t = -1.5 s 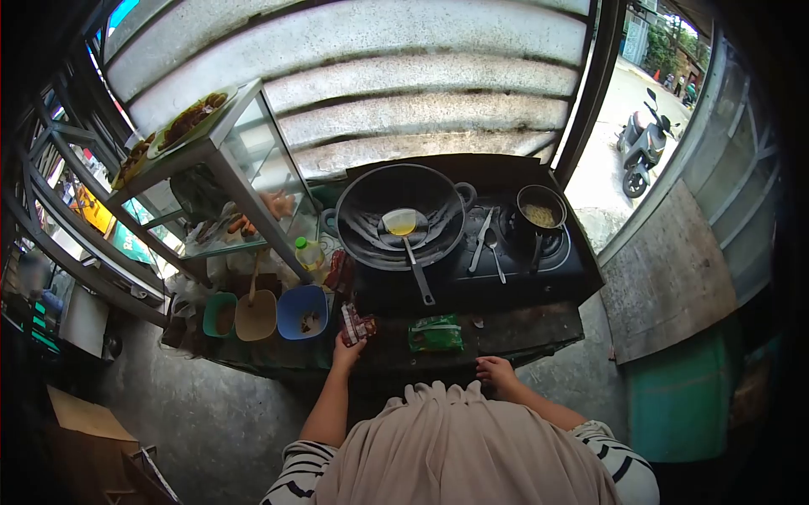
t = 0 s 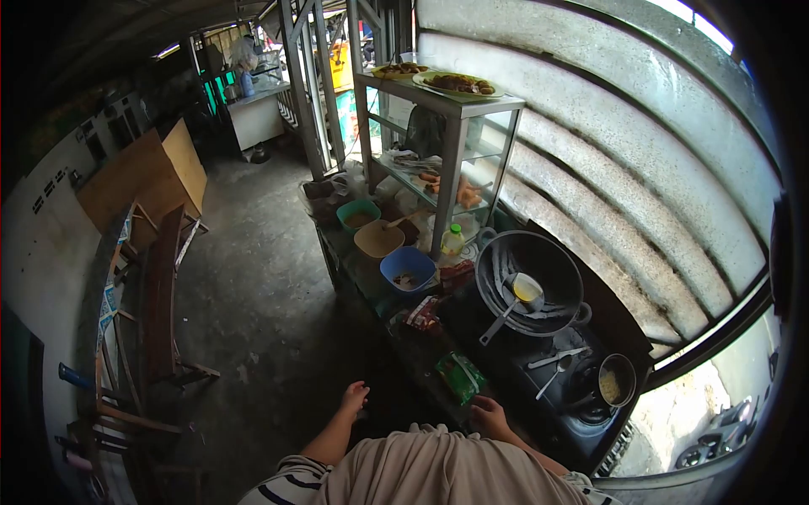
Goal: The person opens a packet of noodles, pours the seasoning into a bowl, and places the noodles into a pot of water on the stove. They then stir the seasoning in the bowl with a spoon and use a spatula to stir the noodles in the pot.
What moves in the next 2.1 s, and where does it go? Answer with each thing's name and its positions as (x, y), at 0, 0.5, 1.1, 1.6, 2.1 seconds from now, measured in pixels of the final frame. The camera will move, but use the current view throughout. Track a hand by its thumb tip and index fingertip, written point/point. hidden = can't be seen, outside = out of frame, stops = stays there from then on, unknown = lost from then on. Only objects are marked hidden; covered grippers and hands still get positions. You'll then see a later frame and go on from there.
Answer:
left hand: (369, 388)/(363, 383) (311, 351)/(309, 347) (279, 330)/(278, 329) (321, 276)/(323, 276) (365, 210)/(372, 222)
right hand: (472, 410)/(476, 398) (410, 387)/(411, 376) (372, 338)/(377, 330) (391, 280)/(387, 292) (409, 303)/(407, 309)

